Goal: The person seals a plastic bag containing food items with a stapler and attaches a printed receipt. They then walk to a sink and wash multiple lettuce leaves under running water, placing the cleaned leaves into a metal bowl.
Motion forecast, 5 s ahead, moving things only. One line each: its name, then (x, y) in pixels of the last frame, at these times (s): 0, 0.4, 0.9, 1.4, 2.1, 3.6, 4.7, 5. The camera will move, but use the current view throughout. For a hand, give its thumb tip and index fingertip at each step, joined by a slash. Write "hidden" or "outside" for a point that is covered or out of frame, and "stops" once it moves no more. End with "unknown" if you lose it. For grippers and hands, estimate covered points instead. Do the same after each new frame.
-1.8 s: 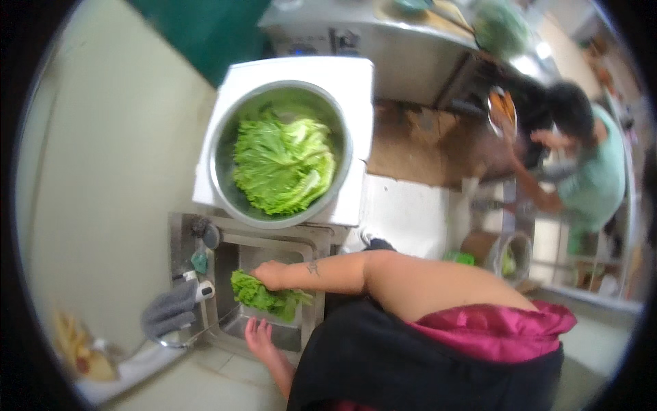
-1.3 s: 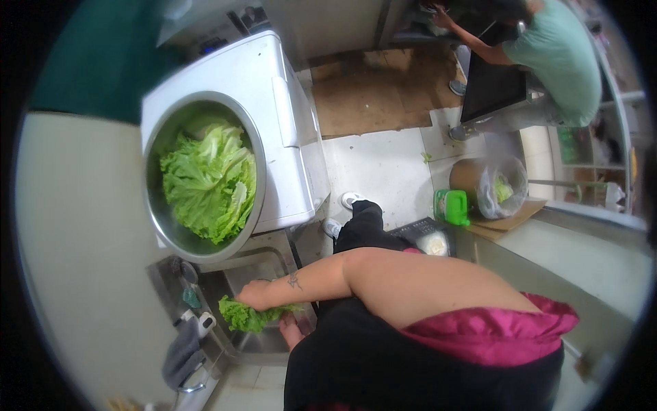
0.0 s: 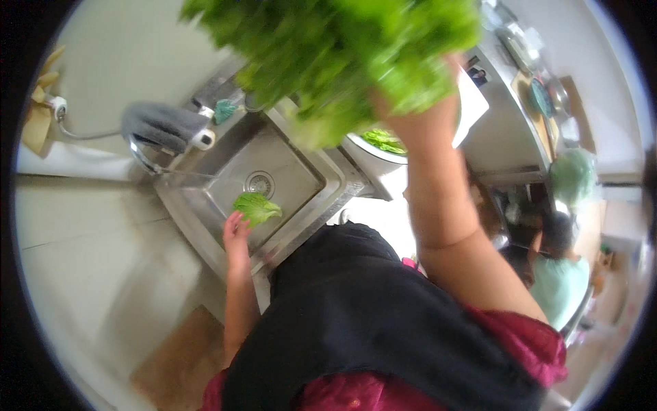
bunch of lettuce leaves: (334, 51) (264, 174) (266, 208) (386, 74) (391, 87) stops
small lettuce leaf: (256, 209) (256, 209) (256, 209) (256, 209) (264, 209) (238, 182) (264, 154) (284, 196)
left hand: (241, 223)/(238, 214) (238, 231)/(233, 222) (232, 227)/(227, 218) (243, 215)/(239, 205) (249, 209)/(242, 206) (228, 188)/(226, 182) (253, 213)/(250, 203) (298, 219)/(302, 213)
right hand: (337, 63)/(347, 16) (275, 161)/(270, 156) (269, 186)/(260, 178) (419, 97)/(408, 63) (299, 182)/(284, 167) (235, 177)/(237, 179) (285, 153)/(270, 149) (295, 186)/(288, 183)

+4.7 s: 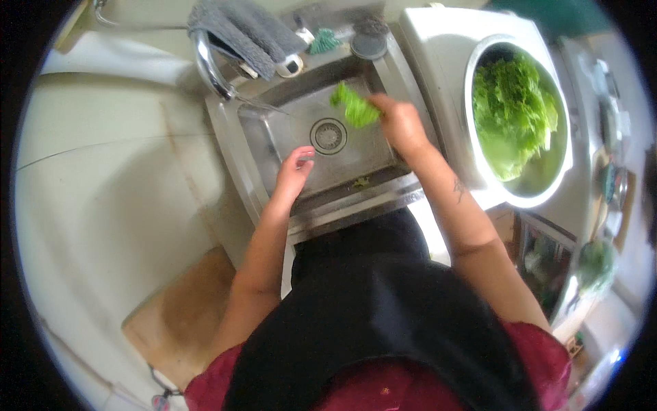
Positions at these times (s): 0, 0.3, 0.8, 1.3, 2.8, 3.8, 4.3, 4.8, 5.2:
small lettuce leaf: (355, 106) (356, 157) (418, 133) hidden hidden hidden hidden hidden hidden
small lettuce scrap: (359, 183) (367, 178) (386, 165) (424, 140) hidden hidden hidden hidden hidden
left hand: (314, 163)/(314, 150) (356, 183)/(361, 178) (294, 166)/(298, 162) (384, 132)/(394, 119) (514, 285)/(526, 290) (407, 196)/(410, 191) (387, 178)/(384, 174) (437, 212)/(435, 209) (503, 241)/(508, 235)
right hand: (383, 116)/(367, 104) (374, 153)/(366, 146) (449, 140)/(445, 119) (517, 222)/(530, 204) (414, 358)/(415, 366) (423, 264)/(427, 262) (420, 251)/(421, 250) (419, 329)/(423, 331) (460, 301)/(467, 300)

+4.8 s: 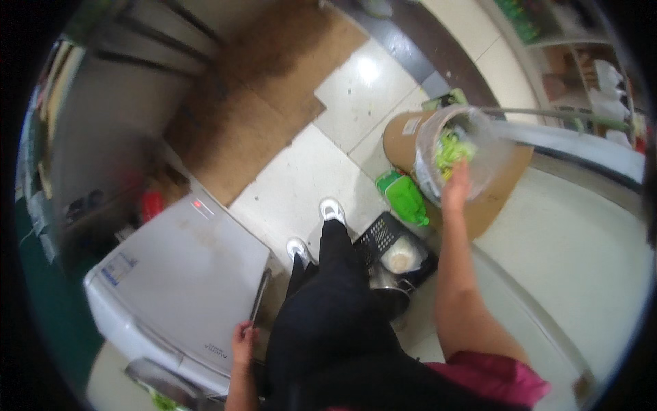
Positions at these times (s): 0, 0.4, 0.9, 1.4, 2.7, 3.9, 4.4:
left hand: (251, 330)/(251, 324) (198, 301)/(187, 291) (101, 236)/(95, 224) unknown
right hand: (450, 181)/(453, 165) (359, 175)/(352, 160) (151, 95)/(132, 69) unknown

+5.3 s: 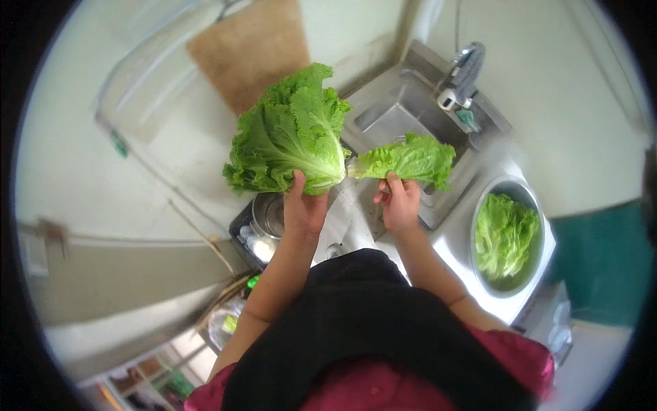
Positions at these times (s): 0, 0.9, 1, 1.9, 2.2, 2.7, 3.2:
head of lettuce: (289, 136) (350, 90) (349, 89) (352, 79) (350, 81) (350, 77) (391, 93)
long lettuce leaf: (407, 161) (438, 149) (438, 149) (438, 149) (438, 149) hidden hidden
curly lettuce leaf: hidden (426, 106) (428, 114) (431, 119) (431, 119) hidden hidden
broad lettuce leaf: hidden hidden hidden (368, 72) (376, 72) (435, 128) (435, 128)
left hand: (300, 173)/(299, 155) (347, 116)/(343, 113) (348, 112)/(343, 109) (356, 111)/(348, 101) (356, 102)/(354, 97) (347, 93)/(349, 91) (367, 105)/(367, 100)
right hand: (394, 173)/(391, 170) (408, 119)/(410, 124) (411, 126)/(413, 131) (374, 107)/(381, 100) (386, 103)/(392, 99) (429, 134)/(420, 135) (409, 119)/(396, 116)

